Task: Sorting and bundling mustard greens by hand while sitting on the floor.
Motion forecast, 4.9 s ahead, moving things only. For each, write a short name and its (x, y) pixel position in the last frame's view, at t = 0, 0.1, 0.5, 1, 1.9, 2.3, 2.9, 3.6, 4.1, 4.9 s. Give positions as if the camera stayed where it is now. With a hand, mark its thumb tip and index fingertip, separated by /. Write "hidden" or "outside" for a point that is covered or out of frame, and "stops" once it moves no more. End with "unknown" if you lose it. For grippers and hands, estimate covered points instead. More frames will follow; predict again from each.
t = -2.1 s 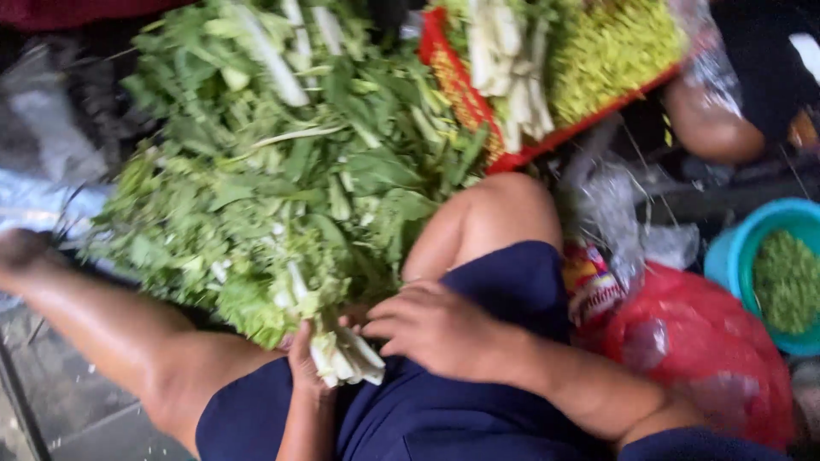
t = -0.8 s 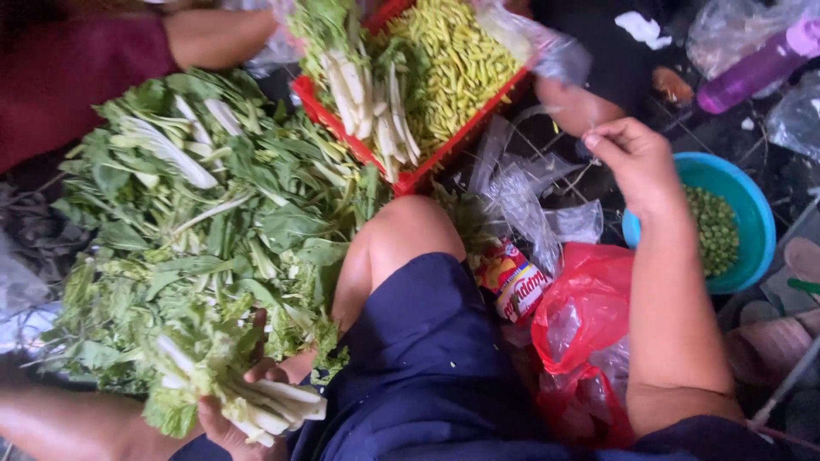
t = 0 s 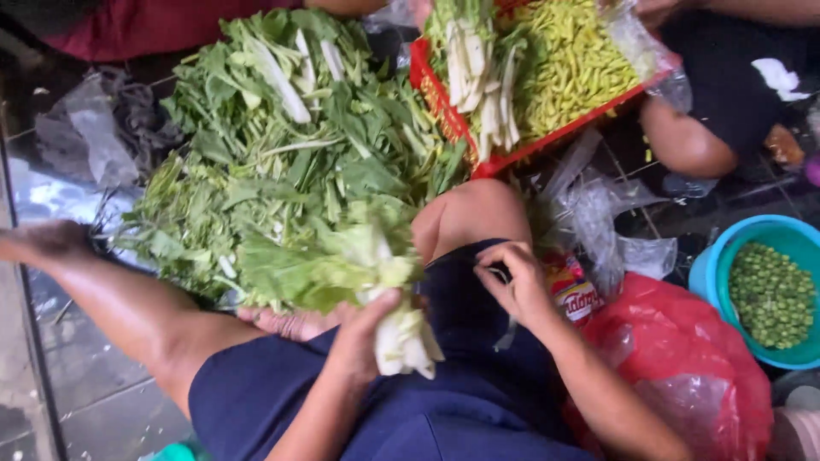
white-stemmed mustard greens bundle: (378, 282) (415, 284) (465, 243) (476, 256) (478, 266) (479, 265) (477, 263) (479, 262) (477, 264) (472, 264)
thin tying strip: (509, 327) (509, 339) (535, 311) (541, 307) (442, 275) (446, 277) (481, 282) (481, 276) (477, 293) (471, 284)
left hand: (392, 299)/(408, 287) (441, 301)/(449, 293) (500, 279)/(447, 244) (497, 293)/(441, 241) (417, 282)/(434, 258) (438, 288)/(448, 285) (476, 283)/(473, 276) (481, 283)/(480, 277) (473, 290)/(472, 282) (468, 287)/(469, 284)
right hand: (480, 272)/(486, 267) (483, 287)/(485, 278) (501, 294)/(504, 279) (505, 287)/(505, 282) (482, 289)/(468, 274) (480, 294)/(469, 274) (485, 284)/(483, 282) (485, 269)/(488, 264) (475, 308)/(483, 304) (472, 285)/(484, 282)

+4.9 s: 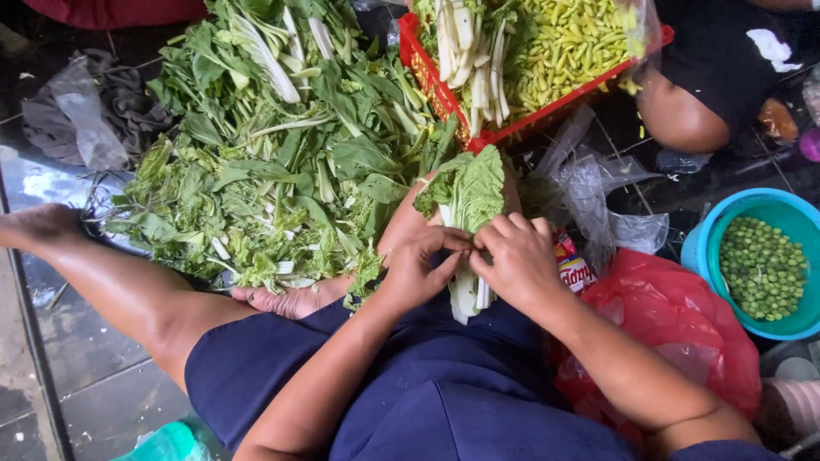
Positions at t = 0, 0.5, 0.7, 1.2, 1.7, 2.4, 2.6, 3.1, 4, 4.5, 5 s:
left hand: (468, 253)/(468, 250) (467, 268)/(471, 264) (465, 266)/(473, 262) (464, 264)/(468, 259) (465, 252)/(462, 243) (471, 251)/(469, 247) (470, 249)/(470, 245) (470, 249)/(472, 243) (476, 253)/(464, 215) (478, 251)/(477, 248) (482, 248)/(481, 247)
right hand: (472, 252)/(484, 248) (476, 260)/(474, 256) (479, 258)/(480, 252) (487, 252)/(494, 227) (492, 248)/(498, 240) (485, 244)/(487, 238) (481, 248)/(484, 233) (480, 251)/(484, 245) (484, 247)/(484, 241) (488, 254)/(491, 254) (493, 253)/(487, 257)

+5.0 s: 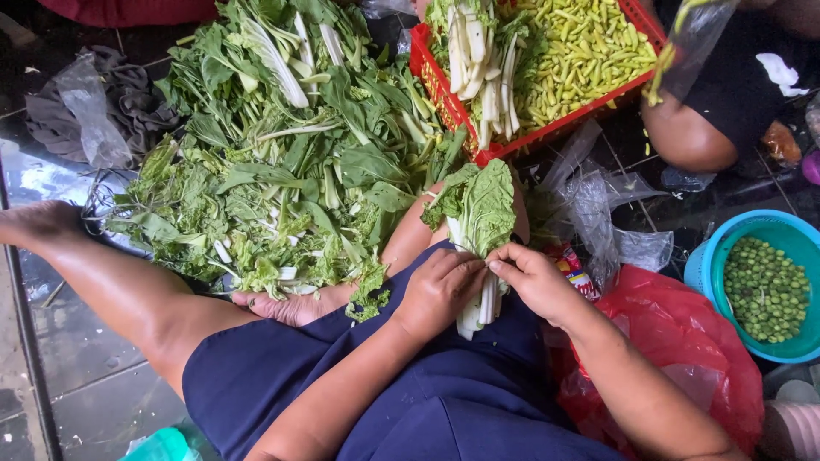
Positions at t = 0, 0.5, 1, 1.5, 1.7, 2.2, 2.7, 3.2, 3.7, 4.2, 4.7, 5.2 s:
white-stemmed mustard greens bundle: (480, 243) (487, 234) (500, 239) (575, 105) (587, 38) outside (534, 48) stops
bunch of pale frilly mustard leaves: hidden hidden hidden hidden hidden hidden hidden hidden hidden (197, 228) (174, 214) (173, 262)
left hand: (484, 264)/(482, 263) (468, 270)/(448, 253) (474, 267)/(479, 253) (457, 175)/(388, 84) (367, 198)/(310, 147) (250, 260)/(190, 246) (68, 350)/outside (166, 257)/(161, 252) (129, 252)/(90, 261) (143, 274)/(141, 276) (136, 270)/(132, 267) (138, 258)/(226, 211)
right hand: (493, 266)/(487, 270) (524, 255)/(543, 223) (492, 282)/(522, 251) (546, 156)/(549, 114) (559, 71)/(571, 39) (507, 10)/outside (484, 39)/(541, 19) (312, 144)/(300, 127) (259, 134)/(243, 122) (214, 233)/(201, 206) (205, 190)/(182, 186) (165, 234)/(166, 235)

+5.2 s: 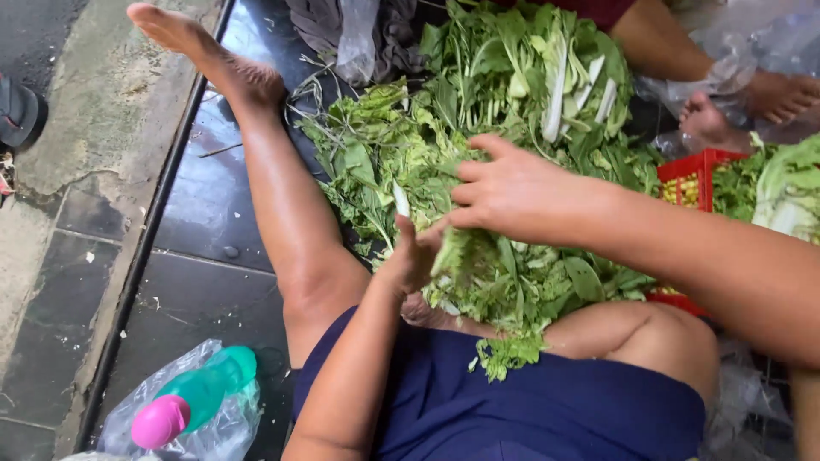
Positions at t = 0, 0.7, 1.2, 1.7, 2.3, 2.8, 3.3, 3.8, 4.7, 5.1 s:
bunch of pale frilly mustard leaves: (455, 246) (396, 266) (410, 252) (402, 257) (381, 261) (426, 265) (420, 260) (402, 247) (464, 273) (317, 219)
left hand: (398, 204)/(467, 199) (404, 261)/(419, 254) (429, 261)/(430, 265) (414, 249)/(424, 245) (399, 245)/(405, 237) (421, 256)/(387, 287) (442, 259)/(433, 268) (443, 260)/(418, 255) (481, 286)/(465, 277) (344, 206)/(343, 210)
right hand: (466, 214)/(468, 217) (502, 315)/(495, 280) (571, 280)/(566, 263) (479, 248)/(481, 239) (495, 273)/(495, 266) (471, 320)/(473, 313) (520, 365)/(495, 340) (497, 296)/(501, 292) (484, 291)/(477, 284) (491, 243)/(493, 239)

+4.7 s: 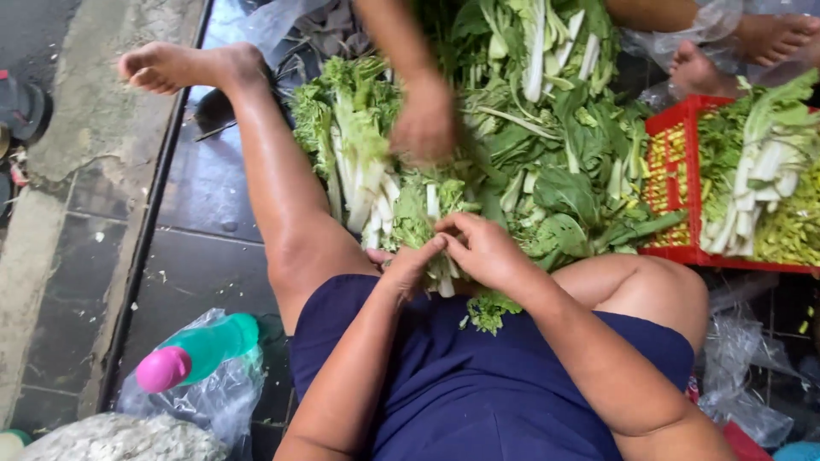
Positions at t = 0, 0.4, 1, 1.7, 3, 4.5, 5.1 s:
bunch of pale frilly mustard leaves: (429, 228) (272, 174) (277, 171) (297, 182) (354, 182) (427, 174) (346, 177)
left hand: (448, 239)/(436, 235) (301, 167)/(307, 176) (335, 179)/(339, 189) (335, 173)/(337, 187) (385, 217)/(338, 209) (357, 201)/(321, 184) (337, 192)/(306, 192)
right hand: (445, 240)/(439, 234) (455, 198)/(459, 195) (457, 180)/(459, 175) (377, 231)/(398, 197) (505, 278)/(484, 250) (552, 195)/(600, 166) (510, 184)/(527, 161)

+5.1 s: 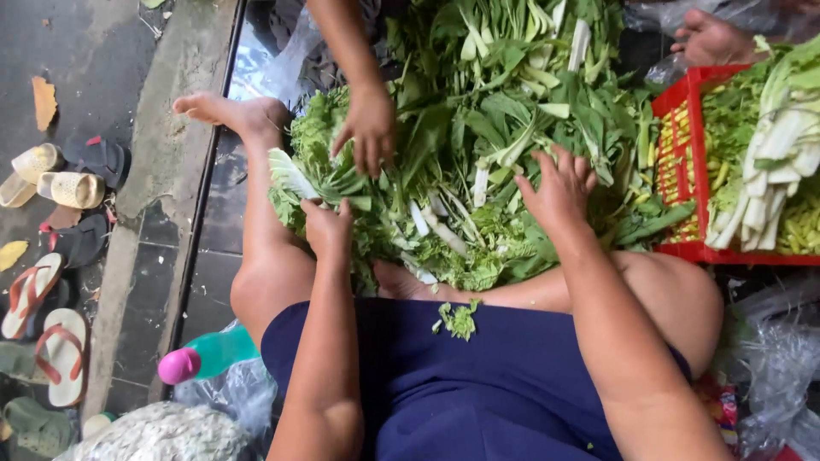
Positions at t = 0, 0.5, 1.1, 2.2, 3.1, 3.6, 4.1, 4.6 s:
bunch of pale frilly mustard leaves: (305, 190) (295, 181) (297, 204) stops
bunch of dark green-stemmed leaves: hidden hidden (350, 181) (402, 212) (493, 224) (488, 231) (486, 225) (481, 231)
left hand: (345, 202)/(319, 203) (342, 199)/(316, 189) (369, 214)/(359, 204) (387, 191)/(376, 189) (318, 177)/(313, 175) (345, 198)/(326, 188) (337, 197)/(332, 199) (357, 212)/(337, 210)
right hand: (517, 179)/(535, 153) (517, 183)/(525, 163) (483, 200)/(483, 194) (486, 196)/(475, 193) (495, 194)/(470, 205) (477, 209)/(471, 212) (477, 210)/(470, 213) (466, 224)/(460, 221)

